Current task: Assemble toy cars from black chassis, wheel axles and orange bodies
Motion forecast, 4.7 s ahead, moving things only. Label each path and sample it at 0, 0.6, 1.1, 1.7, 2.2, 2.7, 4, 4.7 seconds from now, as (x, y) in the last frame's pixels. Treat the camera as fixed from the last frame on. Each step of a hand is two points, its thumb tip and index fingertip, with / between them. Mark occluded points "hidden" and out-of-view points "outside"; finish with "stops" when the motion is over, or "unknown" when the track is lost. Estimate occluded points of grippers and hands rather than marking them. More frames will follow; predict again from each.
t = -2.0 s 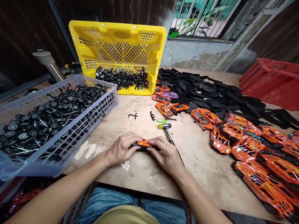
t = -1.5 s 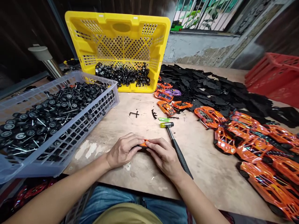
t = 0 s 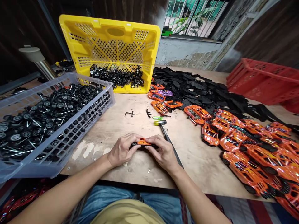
orange toy car with black chassis: (143, 142) (148, 143) (141, 147) (149, 141) (145, 151) (137, 138) (136, 135) (136, 135)
small hammer with yellow tip: (166, 136) (166, 136) (166, 136) (166, 136) (166, 136) (169, 140) (164, 151) (173, 129)
left hand: (139, 146)/(143, 144) (143, 154)/(145, 146) (147, 148)/(149, 150) (150, 148)/(150, 140) (141, 137)/(138, 136) (134, 135)/(132, 136) (137, 134)/(129, 133) (136, 134)/(130, 135)
right hand: (147, 146)/(145, 141) (139, 152)/(146, 135) (139, 133)/(145, 138) (160, 136)/(157, 127) (145, 141)/(143, 135) (166, 138)/(172, 132) (170, 157)/(163, 150) (166, 143)/(165, 131)

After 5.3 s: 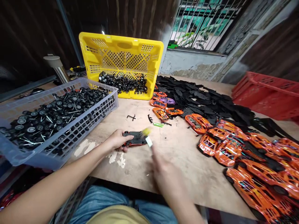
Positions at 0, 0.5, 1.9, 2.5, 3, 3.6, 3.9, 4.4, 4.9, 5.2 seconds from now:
orange toy car with black chassis: (134, 139) (142, 145) (195, 166) (277, 165) (289, 159) stops
small hammer with yellow tip: (151, 148) (158, 143) (172, 150) stops
orange car body shell: (199, 123) (199, 123) (199, 123) (199, 123) (200, 119) (184, 133) stops
orange toy car: (207, 144) (207, 144) (207, 144) (207, 144) (207, 144) (207, 144) (207, 144) (207, 144) (207, 144) (198, 155)
left hand: (134, 137)/(130, 139) (138, 144)/(132, 131) unknown
right hand: (159, 158)/(157, 142) (150, 146)/(155, 134) (212, 164)/(222, 150) outside outside outside outside outside outside (196, 162)/(205, 150)

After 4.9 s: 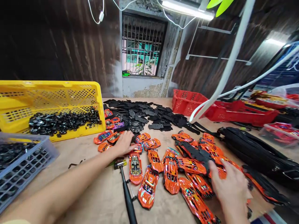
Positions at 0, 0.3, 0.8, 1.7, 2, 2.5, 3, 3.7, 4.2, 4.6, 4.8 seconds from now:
orange car body shell: (135, 168) (135, 168) (135, 168) (135, 168) (135, 168) (135, 168) (135, 168) (135, 168) (135, 168) (135, 168) (132, 163)
orange toy car: (148, 187) (147, 187) (148, 177) (176, 170) (179, 171) (179, 171) (179, 171) (179, 171) (179, 171) (174, 195) (168, 191)
orange toy car: (196, 200) (196, 200) (196, 200) (196, 200) (197, 207) (199, 205) stops
orange toy car with black chassis: (263, 185) (263, 185) (263, 185) (263, 185) (263, 185) (263, 185) (263, 185) (261, 179) (269, 166) (211, 157) (210, 164)
orange toy car: (135, 148) (136, 147) (137, 144) (140, 139) (145, 139) (148, 136) (182, 146) (173, 133) hidden hidden hidden
left hand: (136, 145)/(134, 138) (135, 153)/(136, 143) (129, 148)/(127, 143) (156, 137)/(153, 133) (158, 146)/(156, 142) (150, 141)/(151, 133) (173, 137)/(169, 131) (174, 138)/(170, 132) (196, 164)/(192, 155) (171, 210)/(173, 182) (143, 176)/(142, 161)
right hand: (210, 162)/(217, 159) (147, 201)/(151, 180) (146, 187)/(149, 180) (183, 165)/(190, 156) (224, 213)/(234, 208) (220, 206)/(227, 195) (270, 213)/(284, 213) (262, 184)/(281, 187) (259, 168)/(272, 168) (209, 160)/(215, 153) (211, 173)/(218, 162)

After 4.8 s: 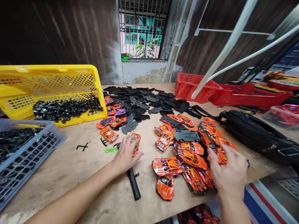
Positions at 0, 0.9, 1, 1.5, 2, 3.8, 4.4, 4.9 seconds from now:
orange car body shell: (134, 144) (92, 169) (99, 154) (103, 163) (83, 164) (81, 160) stops
black car chassis: (130, 126) (130, 126) (130, 126) (128, 126) (114, 138) (69, 150) (68, 149) (70, 152)
orange toy car with black chassis: (209, 142) (185, 148) (185, 148) (185, 148) hidden hidden hidden hidden
metal axle with black wheels: hidden hidden hidden hidden hidden hidden (93, 110) (91, 136)
left hand: (144, 154)/(143, 141) (84, 177)/(92, 155) (81, 157)/(89, 148) (97, 155)/(102, 159) (67, 148)/(85, 145) (67, 147)/(71, 148) (65, 145)/(72, 142) (69, 144)/(76, 146)
right hand: (208, 150)/(217, 141) (99, 170)/(95, 162) (100, 163)/(97, 158) (123, 132)/(127, 127) (109, 125)/(110, 124) (48, 154)/(50, 155) (89, 113)/(91, 110) (96, 137)/(93, 139)

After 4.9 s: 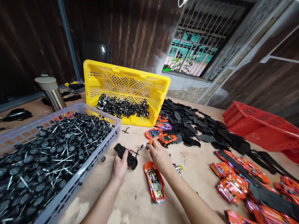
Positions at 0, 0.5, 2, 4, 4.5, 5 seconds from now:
black car chassis: (126, 156) (129, 159) (134, 155) (129, 156) (127, 163) (126, 171)
metal axle with black wheels: (145, 147) (143, 156) (151, 159) (138, 163) (137, 168) (135, 173)
metal axle with black wheels: hidden hidden hidden hidden (74, 152) (88, 126)
left hand: (130, 149)/(130, 152) (134, 152)/(132, 155) (137, 156)/(138, 157) (131, 152)/(132, 154) unknown
right hand: (151, 150)/(147, 152) (146, 155)/(145, 153) (149, 160)/(149, 160) (150, 154)/(151, 148) (78, 162)/(75, 160) (90, 121)/(95, 124)

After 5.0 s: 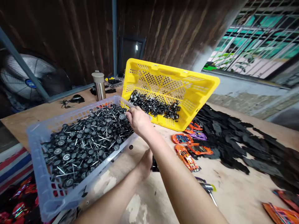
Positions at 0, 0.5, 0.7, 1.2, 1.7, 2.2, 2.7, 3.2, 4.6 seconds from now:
orange car body shell: (187, 158) (187, 158) (187, 158) (186, 154) (172, 164) (167, 165) (168, 163) (165, 167) hidden
black car chassis: (155, 164) (160, 161) (161, 163) (160, 160) (163, 161) (161, 163) (165, 158) (158, 161) hidden
metal axle with black wheels: (126, 116) (162, 150) (162, 152) (161, 149) hidden hidden hidden hidden hidden
left hand: (151, 141)/(161, 147) (156, 145)/(168, 153) (157, 147)/(167, 154) (154, 144)/(167, 156) (159, 152)/(164, 151) (158, 155)/(161, 148) (161, 160)/(162, 148) (165, 157)/(166, 154) (174, 181)/(177, 177)
right hand: (129, 112)/(131, 115) (171, 148)/(171, 153) (170, 151)/(170, 155) (184, 155)/(188, 149) (175, 166)/(174, 154) (170, 169)/(170, 158) (168, 173)/(170, 161) (171, 169)/(174, 157) (168, 155)/(169, 166)

